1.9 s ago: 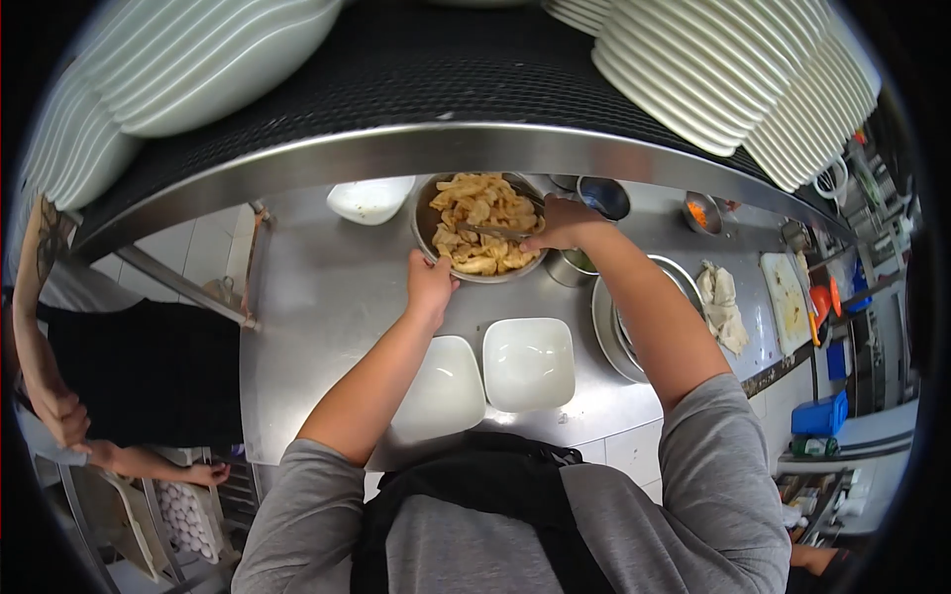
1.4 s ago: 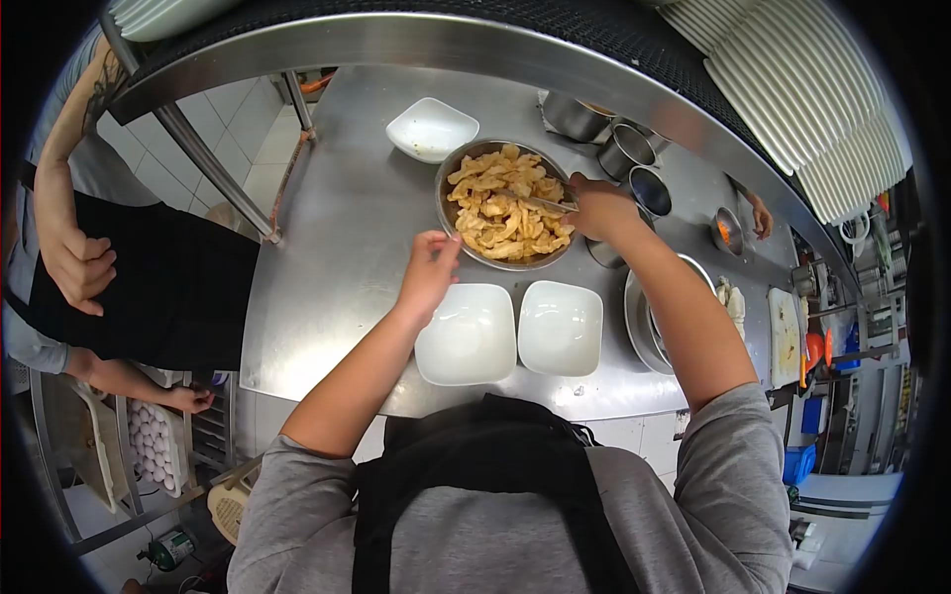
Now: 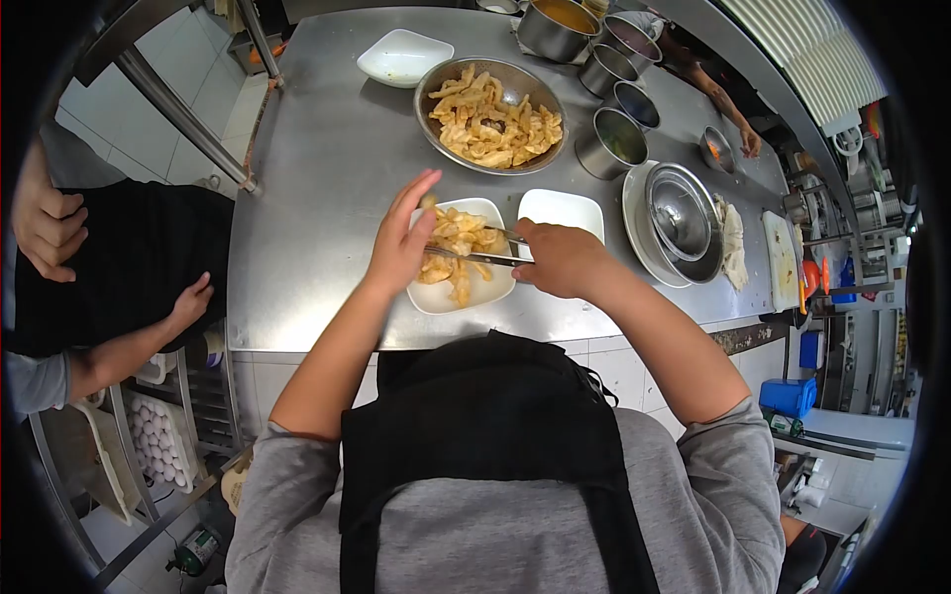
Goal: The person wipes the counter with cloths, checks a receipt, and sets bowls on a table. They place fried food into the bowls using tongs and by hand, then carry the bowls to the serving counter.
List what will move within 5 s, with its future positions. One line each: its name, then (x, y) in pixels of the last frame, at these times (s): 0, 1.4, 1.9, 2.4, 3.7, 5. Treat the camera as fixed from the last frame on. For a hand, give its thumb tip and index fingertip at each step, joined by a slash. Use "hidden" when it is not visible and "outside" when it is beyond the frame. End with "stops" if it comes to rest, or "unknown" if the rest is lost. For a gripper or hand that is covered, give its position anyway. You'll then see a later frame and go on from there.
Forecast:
metal tongs: (498, 249) (512, 258) (534, 254) (519, 229) (616, 235) (540, 123)
bunch of fried food strips: (461, 248) (470, 253) (482, 257) (479, 221) stops
left hand: (438, 210)/(428, 167) (387, 202)/(395, 186) (450, 265)/(452, 231) (411, 224)/(420, 189) (433, 128)/(411, 102) (416, 137)/(412, 121)
right hand: (518, 271)/(527, 235) (538, 278)/(548, 239) (568, 274)/(577, 227) (560, 250)/(569, 196) (631, 265)/(647, 247) (540, 124)/(568, 118)

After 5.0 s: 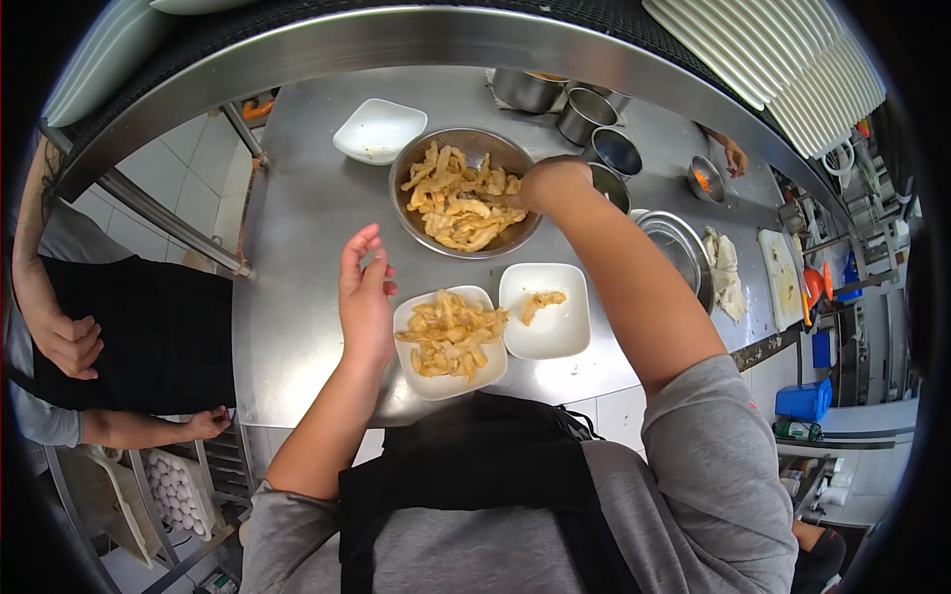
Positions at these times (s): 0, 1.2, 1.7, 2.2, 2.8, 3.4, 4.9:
metal tongs: (513, 199) (582, 315) (608, 280) (488, 236) (528, 214) (474, 258) (574, 219)
left hand: (382, 245)/(379, 224) (517, 317)/(552, 301) (510, 310)/(539, 296) (450, 241)/(464, 237) (447, 320)/(487, 311) (467, 272)/(479, 263) (403, 213)/(374, 192)
right hand: (511, 201)/(542, 187) (602, 341)/(627, 307) (627, 301)/(654, 262) (499, 226)/(518, 229) (528, 200)/(525, 211) (474, 285)/(485, 247) (579, 247)/(586, 217)

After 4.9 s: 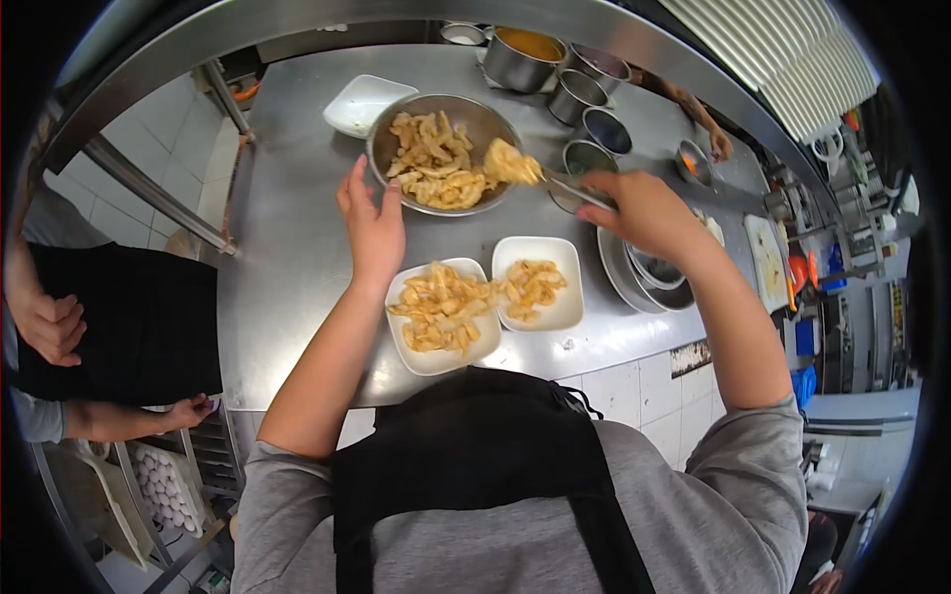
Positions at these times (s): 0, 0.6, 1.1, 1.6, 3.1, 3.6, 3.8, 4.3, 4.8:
metal tongs: (572, 187) (610, 290) (610, 271) (565, 236) (592, 267) (585, 278) (597, 280) (603, 310) (625, 323)
left hand: (398, 181)/(369, 161) (525, 288)/(534, 275) (579, 266)/(580, 260) (531, 239)/(536, 234) (497, 242)/(476, 184) (563, 305)/(573, 251) (559, 305)/(576, 253) (535, 324)/(568, 257) (549, 282)/(550, 261)
right hand: (578, 214)/(584, 186) (635, 318)/(645, 285) (620, 254)/(616, 268) (574, 233)/(574, 206) (610, 288)/(613, 254) (600, 304)/(612, 275) (618, 306)/(628, 271) (605, 321)/(617, 303) (627, 339)/(635, 313)

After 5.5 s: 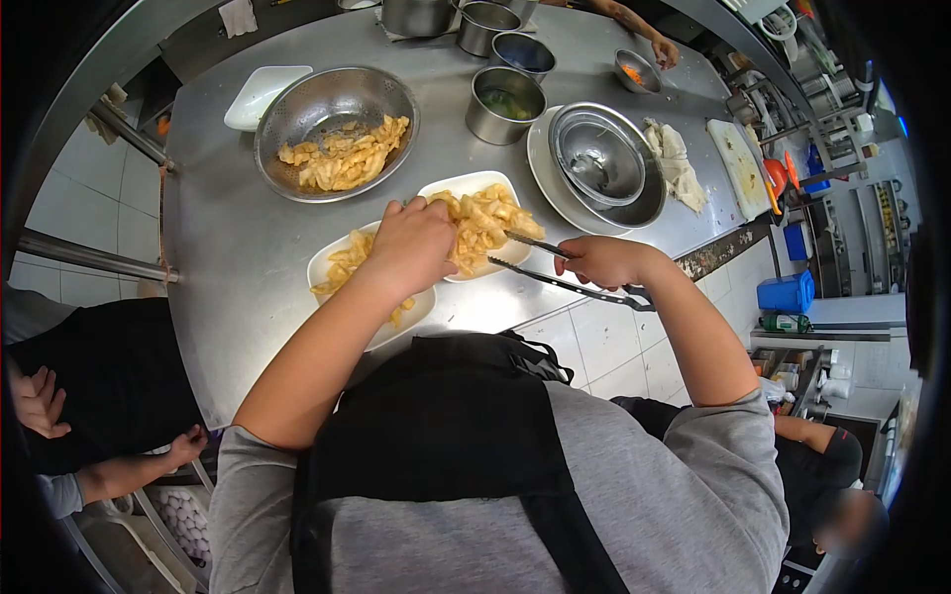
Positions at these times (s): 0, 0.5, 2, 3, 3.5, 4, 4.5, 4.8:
metal tongs: (562, 267) (608, 256) (352, 141) (541, 195) (561, 229) (433, 136) (369, 121) (482, 146)
left hand: (448, 264)/(440, 249) (521, 225)/(532, 211) (292, 184)/(267, 175) (469, 180)/(471, 181) (439, 283)/(488, 185) (321, 159)/(298, 129) (249, 186)/(229, 173) (287, 163)/(264, 138)
right hand: (571, 263)/(567, 272) (620, 254)/(614, 261) (393, 136)/(392, 112) (567, 214)/(577, 179) (583, 245)/(591, 214) (468, 155)/(469, 113) (394, 115)/(390, 113) (523, 156)/(514, 122)

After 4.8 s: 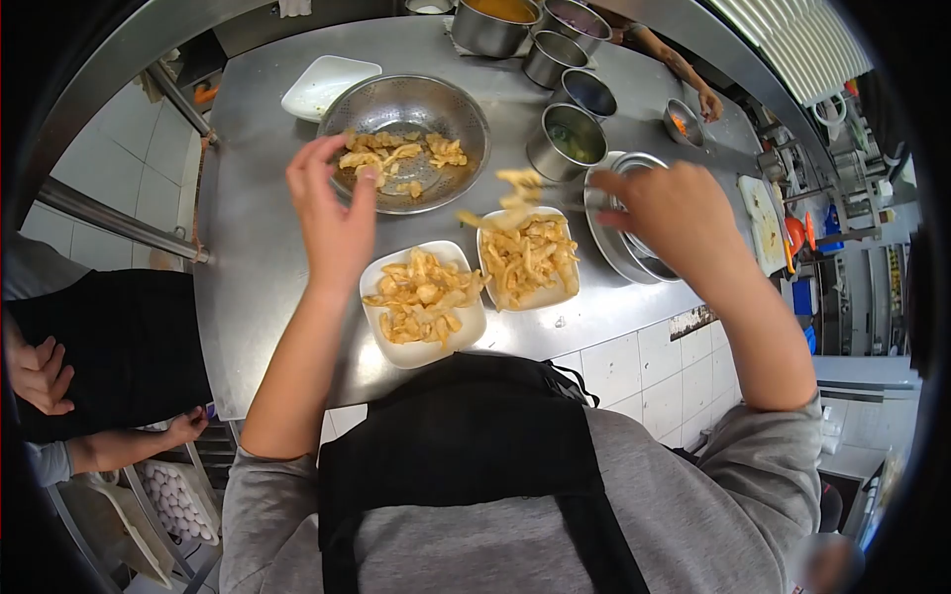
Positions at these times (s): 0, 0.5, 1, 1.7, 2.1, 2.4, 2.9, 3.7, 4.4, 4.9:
metal tongs: (572, 196) (601, 278) (541, 166) (550, 181) (600, 256) (579, 184) (399, 152) (440, 208) (427, 309) (390, 163)
left hand: (370, 169)/(349, 138) (557, 285)/(573, 243) (554, 304)/(576, 250) (468, 273)/(456, 197) (548, 286)/(546, 218) (542, 284)/(539, 210) (323, 299)/(305, 259) (411, 316)/(398, 277) (408, 337)/(332, 272) (408, 321)/(379, 269)
right hand: (609, 214)/(605, 180) (625, 298)/(634, 264) (569, 185)/(582, 147) (575, 205)/(578, 169) (624, 282)/(637, 243) (602, 217)/(614, 175) (435, 153)/(424, 141) (468, 239)/(475, 194) (467, 320)/(458, 278) (412, 180)/(425, 146)

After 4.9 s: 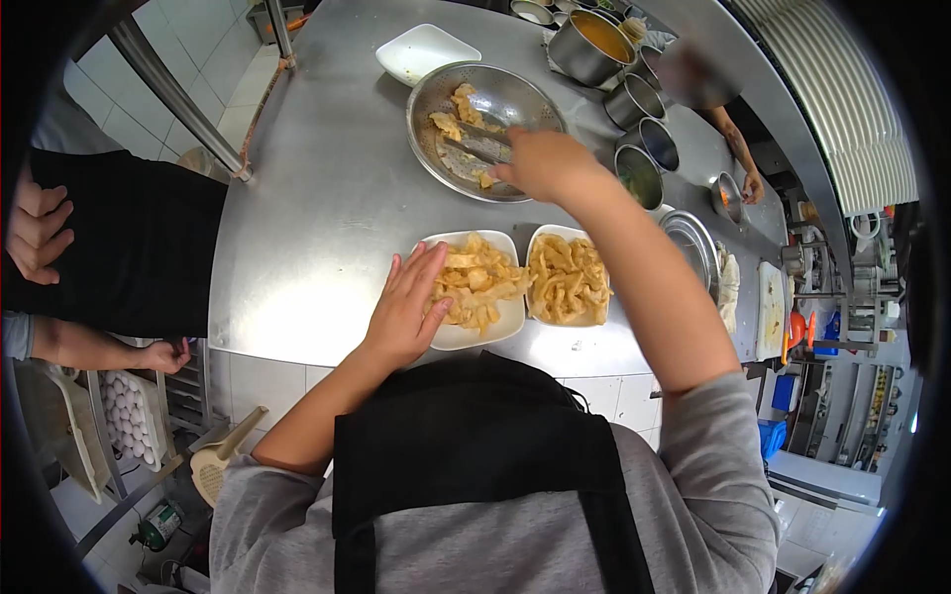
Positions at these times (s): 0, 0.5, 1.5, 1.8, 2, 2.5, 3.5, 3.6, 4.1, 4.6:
metal tongs: (481, 146) (514, 258) (500, 132) (530, 291) (497, 333) (507, 129) (508, 305) (542, 261) (509, 173) (530, 157)
left hand: (450, 302)/(439, 242) (457, 332)/(404, 228) (437, 298)/(413, 230) (459, 327)/(427, 233) (475, 344)/(462, 259) (466, 327)/(454, 254) (472, 336)/(469, 257) (470, 337)/(475, 269) (459, 325)/(468, 264) (462, 329)/(454, 247)
right hand: (499, 169)/(517, 142) (533, 276)/(543, 245) (511, 155)/(526, 138) (554, 316)/(557, 278) (531, 359)/(532, 318) (530, 155)/(536, 120) (557, 327)/(545, 278) (572, 290)/(565, 239) (530, 183)/(551, 173) (558, 173)/(567, 160)

